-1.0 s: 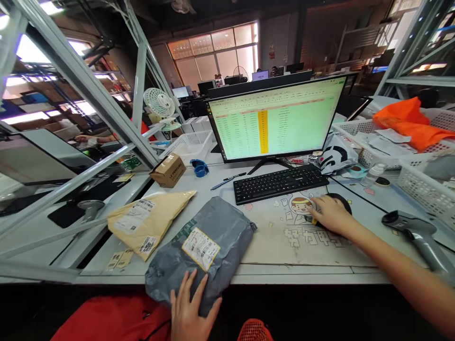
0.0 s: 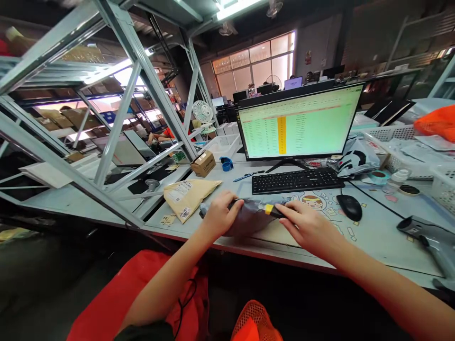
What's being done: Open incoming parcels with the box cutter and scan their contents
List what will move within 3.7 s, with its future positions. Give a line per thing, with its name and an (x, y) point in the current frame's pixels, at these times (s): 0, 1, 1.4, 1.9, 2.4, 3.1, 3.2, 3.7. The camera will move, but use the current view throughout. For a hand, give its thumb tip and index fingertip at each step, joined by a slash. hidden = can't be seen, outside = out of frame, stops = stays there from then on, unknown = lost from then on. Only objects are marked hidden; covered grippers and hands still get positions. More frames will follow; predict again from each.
gray plastic mailer bag: (245, 218) (260, 206) (252, 213) (235, 231) (246, 215) (229, 206) (203, 190) (216, 213)
black and yellow box cutter: (274, 211) (352, 229) stops
teal plastic bag: hidden hidden (250, 225) (257, 234) (282, 213) (279, 251) (284, 241) (288, 230)
left hand: (241, 199)/(239, 204) (245, 219)/(242, 224) (239, 214)/(231, 226) (244, 204)/(237, 216) (183, 211)/(185, 207) (198, 198)/(196, 208) (190, 192)/(188, 200) (265, 267)/(261, 260)
right hand: (283, 221)/(273, 206) (253, 227)/(249, 217) (256, 237)/(264, 243) (267, 242)/(261, 233) (281, 211)/(280, 216) (286, 222)/(285, 224) (294, 214)/(292, 217) (302, 211)/(301, 211)

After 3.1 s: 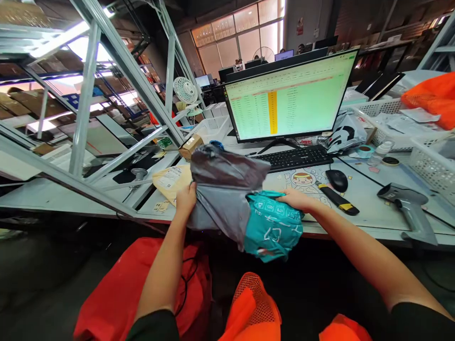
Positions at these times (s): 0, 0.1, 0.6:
gray plastic mailer bag: (222, 189) (194, 175) (209, 197)
teal plastic bag: (272, 225) (276, 216) (280, 207)
left hand: (189, 183)/(188, 193) (180, 177)/(179, 186) (260, 241)/(256, 236)
right hand: (278, 199)/(277, 202) (286, 192)/(284, 194) (293, 188)/(292, 189)

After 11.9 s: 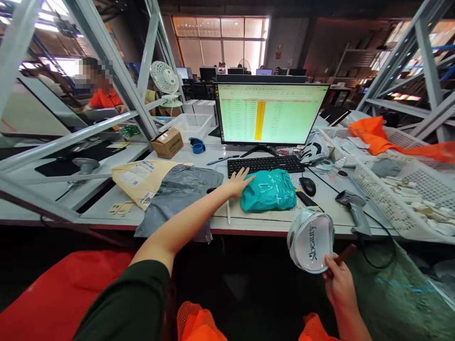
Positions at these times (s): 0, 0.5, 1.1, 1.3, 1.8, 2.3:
teal plastic bag: (268, 191) (296, 189) (305, 192) (284, 195) stops
round clear beauty pouch: (311, 241) (340, 255) (288, 197) (248, 182) (245, 197) (244, 197)
brown and gold brush pen: (343, 257) (376, 277) (316, 200) (295, 172) (272, 170) (270, 174)
left hand: (241, 191)/(256, 177) (288, 175)/(282, 175) (273, 188)/(271, 172) (245, 180)/(240, 174) (248, 185)/(248, 184) (256, 183)/(254, 189)
right hand: (324, 257)/(326, 263) (351, 273)/(354, 281) (305, 204)/(305, 213) (292, 167)/(281, 178) (262, 171)/(261, 176) (258, 177)/(256, 181)

